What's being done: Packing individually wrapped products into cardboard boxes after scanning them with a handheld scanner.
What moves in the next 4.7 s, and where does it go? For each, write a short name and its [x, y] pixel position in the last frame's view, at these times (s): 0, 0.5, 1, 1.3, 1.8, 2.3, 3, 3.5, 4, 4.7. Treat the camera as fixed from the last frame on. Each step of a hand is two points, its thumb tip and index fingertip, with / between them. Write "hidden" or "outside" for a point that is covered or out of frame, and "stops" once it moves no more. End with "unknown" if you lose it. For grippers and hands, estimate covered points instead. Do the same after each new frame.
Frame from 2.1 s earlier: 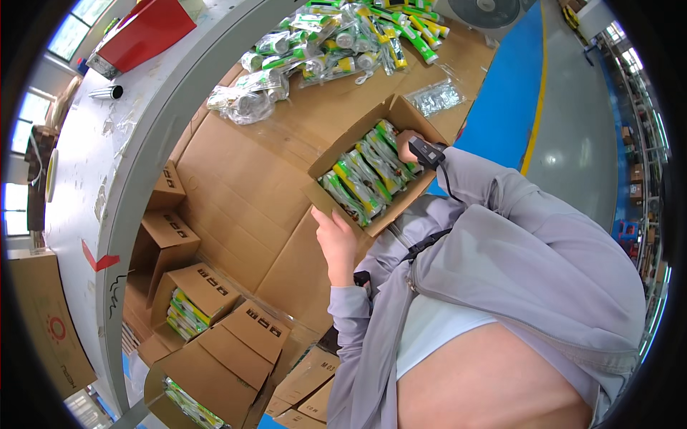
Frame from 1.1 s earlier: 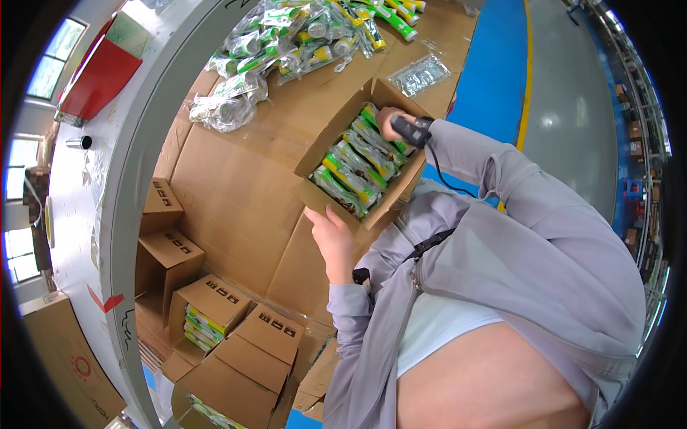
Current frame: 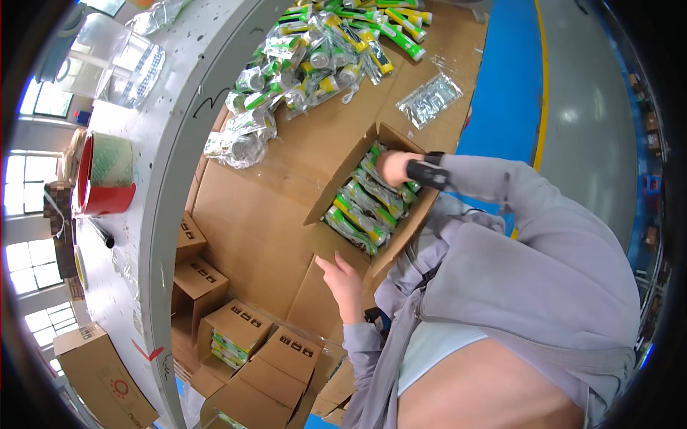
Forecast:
yellow flashlight in plastic wrap: hidden [375, 56] [383, 89] [402, 95] [377, 203] [359, 239] [351, 214] [346, 235] stops
yellow flashlight in plastic wrap: hidden hidden hidden hidden [381, 47] [381, 47] [381, 47] [381, 47] [374, 41] [394, 179]
left hand: [336, 255]/[319, 251] [338, 264]/[323, 264] [337, 262]/[323, 260] [337, 256]/[323, 254] [338, 249]/[324, 246] [345, 245]/[330, 239] [359, 236]/[336, 230] [351, 256]/[334, 250] [349, 256]/[343, 252] [347, 250]/[341, 244]
right hand: [380, 176]/[389, 171] [373, 65]/[385, 63] [391, 89]/[386, 96] [422, 119]/[405, 111] [378, 183]/[375, 186] [349, 221]/[336, 223] [357, 229]/[359, 214] [384, 58]/[389, 48] [383, 59]/[388, 48] [401, 187]/[395, 168]

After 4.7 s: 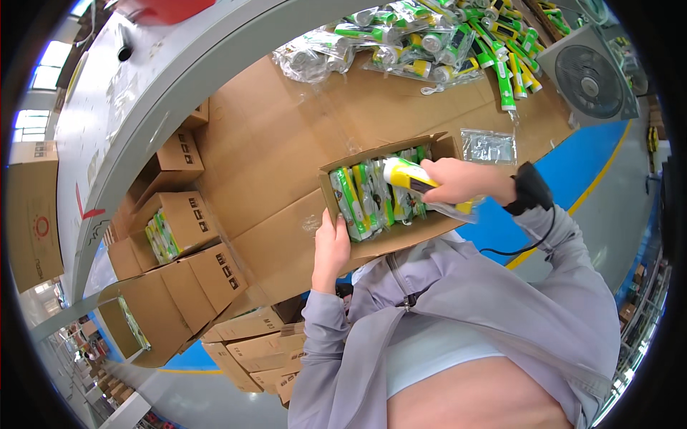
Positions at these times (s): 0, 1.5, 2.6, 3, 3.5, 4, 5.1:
yellow flashlight in plastic wrap: [426, 187] [367, 196] stops
yellow flashlight in plastic wrap: hidden [460, 72] [484, 98] [487, 117] [421, 194] [426, 185] [387, 190]
left hand: [339, 216]/[336, 207] [329, 224]/[327, 217] [328, 219]/[307, 206] [365, 213]/[349, 192] [425, 227]/[416, 196] [439, 239]/[414, 199] [353, 230]/[336, 209]
right hand: [428, 199]/[432, 178] [495, 82]/[495, 84] [483, 100]/[485, 93] [493, 113]/[497, 106] [435, 173]/[418, 166] [416, 188]/[414, 176] [378, 181]/[394, 180]

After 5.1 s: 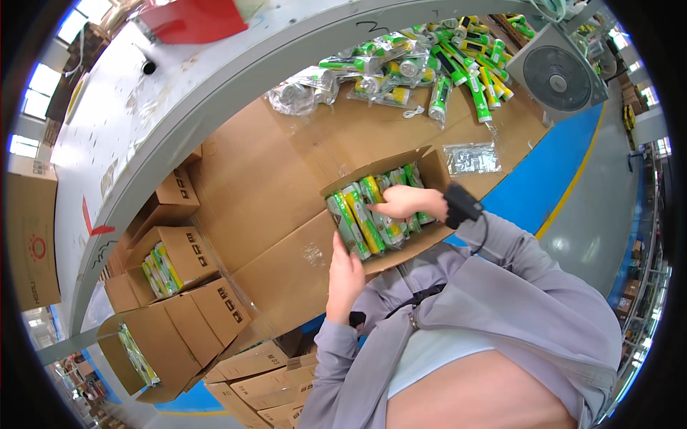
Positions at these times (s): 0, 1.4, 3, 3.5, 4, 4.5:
open cardboard box: [386, 209] [387, 211] [396, 230] [396, 230] [387, 206] [386, 205]
green flashlight in plastic wrap: [440, 98] [463, 121] [443, 244] [444, 205] [381, 91] [395, 123]
left hand: [353, 252]/[335, 233] [343, 260]/[333, 252] [428, 285]/[377, 248] [375, 239]/[326, 206] [356, 244]/[331, 221] [354, 249]/[332, 224]
right hand: [373, 202]/[387, 201] [471, 114]/[459, 116] [439, 263]/[430, 225] [427, 199]/[424, 188] [379, 181]/[398, 174] [386, 197]/[401, 196]

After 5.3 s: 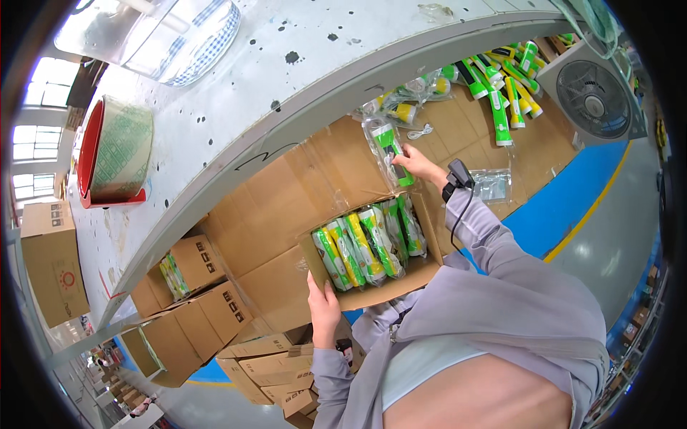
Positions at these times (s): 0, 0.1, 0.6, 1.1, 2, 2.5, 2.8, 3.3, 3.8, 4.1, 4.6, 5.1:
open cardboard box: [370, 249] [370, 249] [370, 243] [371, 238] [378, 232] [378, 232] [378, 233] [373, 235] [368, 246] [368, 248] [368, 241] [368, 241]
green flashlight in plastic wrap: [390, 152] [390, 153] [453, 148] [467, 218] [379, 249] [379, 245] [372, 236] stops
green flashlight in plastic wrap: hidden hidden hidden hidden hidden hidden hidden hidden hidden [426, 101] [395, 288] [363, 306]
left hand: [325, 284]/[312, 267] [325, 284]/[312, 267] [325, 279]/[311, 264] [327, 278]/[312, 258] [316, 292]/[303, 273] [316, 279]/[305, 260] [326, 276]/[317, 259] [329, 276]/[323, 263] [319, 283]/[319, 279] [321, 283]/[317, 279] [389, 298]/[373, 232] [355, 293]/[346, 270]
right hand: [393, 159]/[393, 152] [392, 159]/[393, 151] [462, 144]/[447, 146] [450, 211]/[450, 191] [406, 230]/[403, 230] [386, 219]/[412, 206] [398, 211]/[414, 205] [396, 225]/[405, 222] [423, 70]/[427, 79] [424, 82]/[419, 83] [412, 296]/[390, 268] [374, 336]/[369, 309]

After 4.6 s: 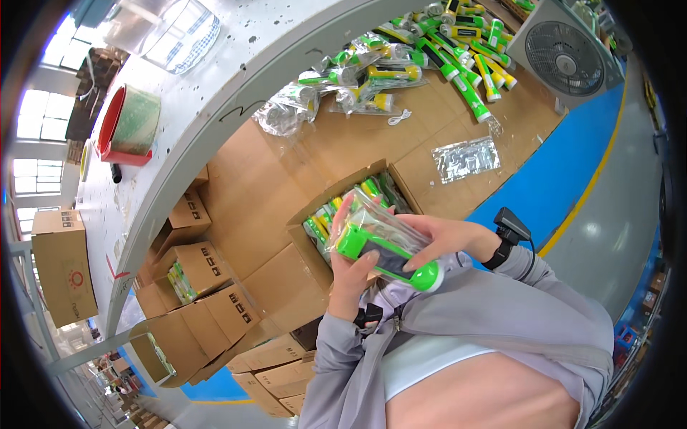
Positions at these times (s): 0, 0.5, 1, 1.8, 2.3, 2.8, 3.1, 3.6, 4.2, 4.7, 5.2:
open cardboard box: [349, 209] [349, 209] [349, 209] [349, 209] [349, 209] [349, 209] [349, 209] [349, 209] [356, 230] [355, 224] [355, 224]
green flashlight in plastic wrap: [386, 252] [361, 281] [352, 247] [398, 184] [395, 179] [398, 183] [399, 200] [394, 195] [398, 200] [404, 204] [390, 187]
left hand: [376, 252]/[357, 198] [348, 261]/[338, 240] [329, 238]/[318, 226] [368, 248]/[380, 238] [404, 223]/[412, 213] [392, 241]/[397, 232] [391, 227]/[383, 216] [419, 223]/[396, 215] [405, 226]/[390, 228] [354, 206]/[344, 208] [388, 206]/[382, 221]
right hand: [404, 258]/[381, 235] [375, 312]/[368, 286] [374, 281]/[380, 243] [407, 202]/[416, 190] [404, 204]/[411, 188] [407, 203]/[412, 182] [421, 189]/[423, 183] [432, 222]/[429, 215] [424, 243]/[418, 230] [433, 205]/[431, 202] [404, 226]/[403, 223]

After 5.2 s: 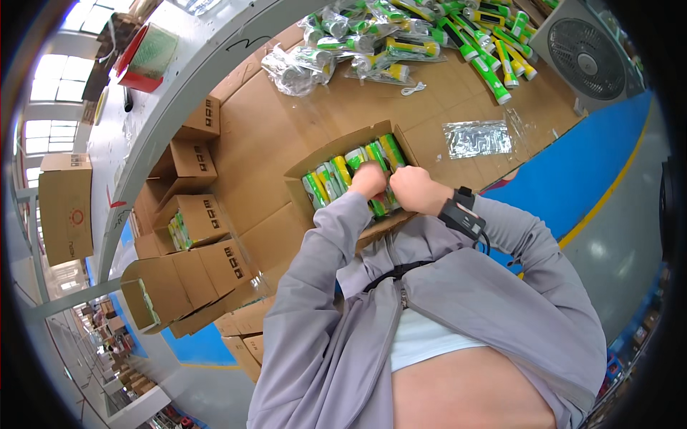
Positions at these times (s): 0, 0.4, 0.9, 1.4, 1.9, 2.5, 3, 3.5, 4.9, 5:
open cardboard box: [352, 179] [352, 179] [352, 179] [352, 179] [352, 179] [352, 179] [366, 185] [366, 182] [366, 190] [369, 187]
green flashlight in plastic wrap: [393, 153] [396, 149] [379, 191] [364, 169] [396, 168] [403, 149] [405, 161] [398, 161] [407, 184] [407, 184]
yellow flashlight in plastic wrap: [377, 158] [383, 159] [372, 112] stops
left hand: [390, 174]/[383, 188] [389, 169]/[388, 179] [375, 187]/[370, 146] [364, 165]/[380, 156] [374, 187]/[370, 184] [360, 197]/[354, 189] [323, 213]/[303, 199] [321, 217]/[317, 214] [320, 222]/[317, 221] [320, 221]/[318, 220]
right hand: [404, 193]/[403, 191] [405, 173]/[406, 171] [377, 164]/[391, 177] [375, 189]/[376, 161] [403, 177]/[422, 164] [414, 168]/[422, 160] [412, 162]/[411, 156] [403, 175]/[405, 164] [369, 195]/[347, 191] [374, 194]/[353, 193]

